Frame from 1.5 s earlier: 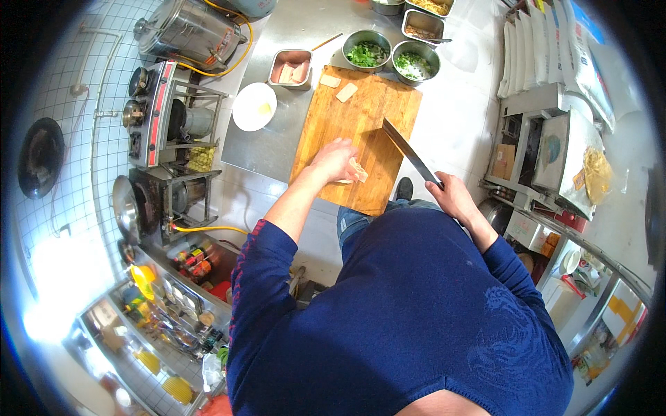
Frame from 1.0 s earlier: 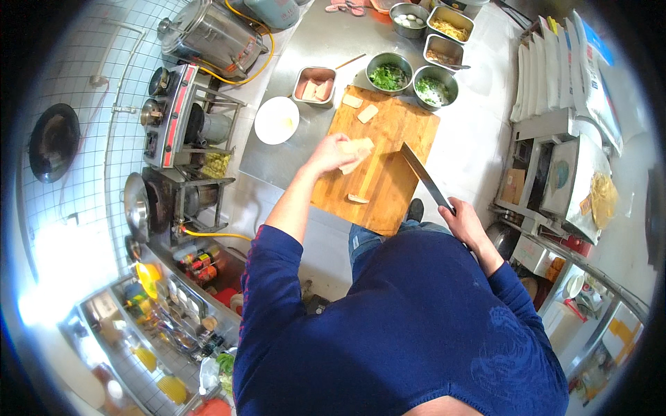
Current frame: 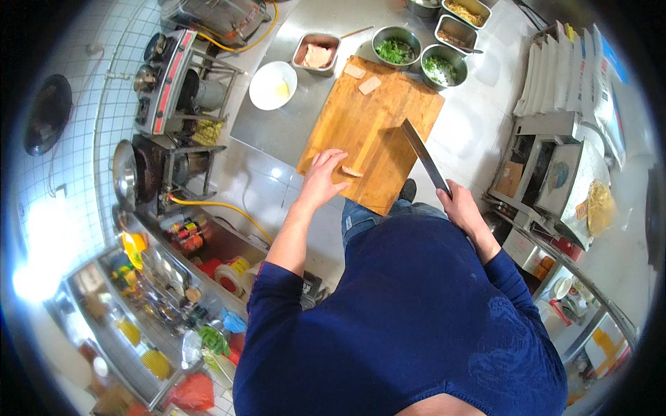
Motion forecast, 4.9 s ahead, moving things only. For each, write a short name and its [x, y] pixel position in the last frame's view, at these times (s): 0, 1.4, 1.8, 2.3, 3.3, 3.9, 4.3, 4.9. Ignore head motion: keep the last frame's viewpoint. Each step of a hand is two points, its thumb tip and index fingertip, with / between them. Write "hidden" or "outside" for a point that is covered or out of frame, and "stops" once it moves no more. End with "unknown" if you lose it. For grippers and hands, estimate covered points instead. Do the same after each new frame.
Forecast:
steel cleaver: [424, 155] [414, 166] [414, 166] [414, 166] [426, 130] [416, 163] [409, 167] [388, 172]
thick piece of luncheon meat: [352, 172] [368, 155] [366, 158] [364, 157] [364, 157] [367, 157] [372, 159] [372, 164]
left hand: [345, 178]/[345, 155] [367, 164]/[363, 158] [365, 168]/[363, 165] [358, 174]/[375, 170] [313, 365]/[318, 364] [373, 174]/[362, 157] [364, 165]/[364, 157] [374, 176]/[368, 166]
right hand: [438, 192]/[443, 191] [437, 200]/[441, 196] [437, 201]/[440, 197] [436, 200]/[441, 199] [455, 152]/[460, 151] [437, 199]/[444, 199] [429, 203]/[431, 200] [414, 200]/[414, 194]

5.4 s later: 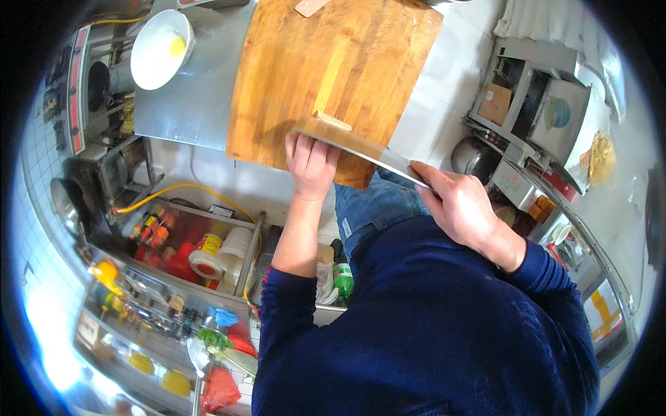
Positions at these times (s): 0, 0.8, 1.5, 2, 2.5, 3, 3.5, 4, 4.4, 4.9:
steel cleaver: [356, 148] [356, 148] [351, 144] [345, 138] [370, 111] [368, 101] [359, 100] [355, 115] [360, 123] [364, 126]
thick piece of luncheon meat: [333, 122] [334, 122] [334, 122] [333, 121] [337, 113] [331, 106] [327, 99] [301, 94] [290, 70] [278, 43]
left hand: [334, 138]/[329, 129] [330, 139]/[327, 126] [331, 138]/[324, 126] [331, 138]/[326, 130] [354, 127]/[316, 106] [341, 106]/[309, 106] [329, 94]/[309, 84] [297, 72]/[324, 74] [325, 91]/[333, 77] [339, 91]/[346, 77]
right hand: [421, 189]/[415, 165] [426, 190]/[416, 166] [421, 186]/[412, 164] [410, 178]/[406, 163] [418, 161]/[418, 159] [417, 147]/[426, 162] [400, 154]/[413, 176] [391, 175]/[399, 196] [384, 181]/[388, 201] [380, 187]/[387, 211]

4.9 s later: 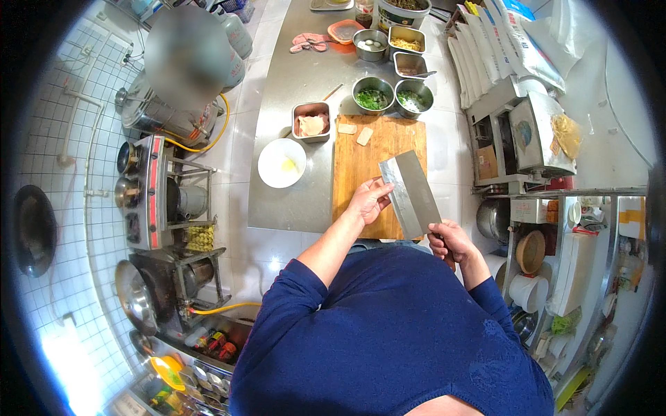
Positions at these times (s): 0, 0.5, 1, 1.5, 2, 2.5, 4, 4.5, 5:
steel cleaver: [410, 194] [426, 184] [429, 212] [426, 214] [428, 212] [429, 212] [419, 211] [420, 180] [420, 151]
thick piece of luncheon meat: [353, 163] [341, 151] hidden hidden hidden hidden hidden hidden hidden
left hand: [390, 184]/[390, 176] [336, 146]/[332, 145] [318, 129]/[311, 122] [355, 130]/[351, 127] [364, 139]/[363, 133] [346, 115]/[344, 113] [348, 62]/[343, 67] [345, 228]/[338, 213] [326, 308]/[315, 302]
right hand: [430, 224]/[439, 236] [438, 218]/[441, 227] [441, 242]/[441, 253] [439, 247]/[441, 251] [444, 245]/[444, 248] [445, 243]/[444, 244] [432, 250]/[437, 236] [434, 213]/[431, 219] [428, 171]/[432, 178]

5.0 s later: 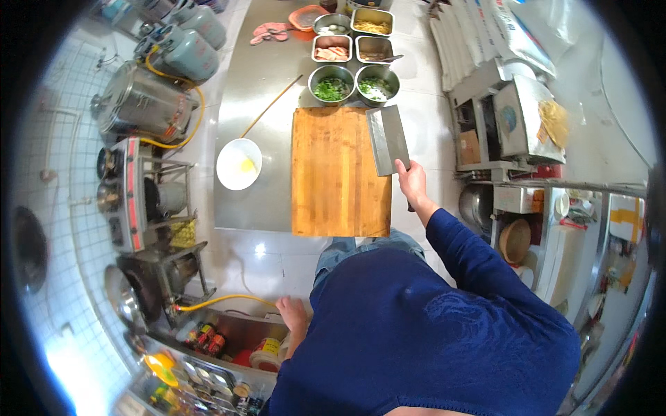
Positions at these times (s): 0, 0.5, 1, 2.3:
steel cleaver: [388, 140] [343, 152] [314, 165] outside
left hand: [299, 301]/[289, 296] [358, 314]/[349, 314] [402, 327]/[397, 331] outside
right hand: [397, 161]/[403, 168] [365, 165]/[377, 159] [336, 165]/[345, 152] [379, 404]/[380, 399]

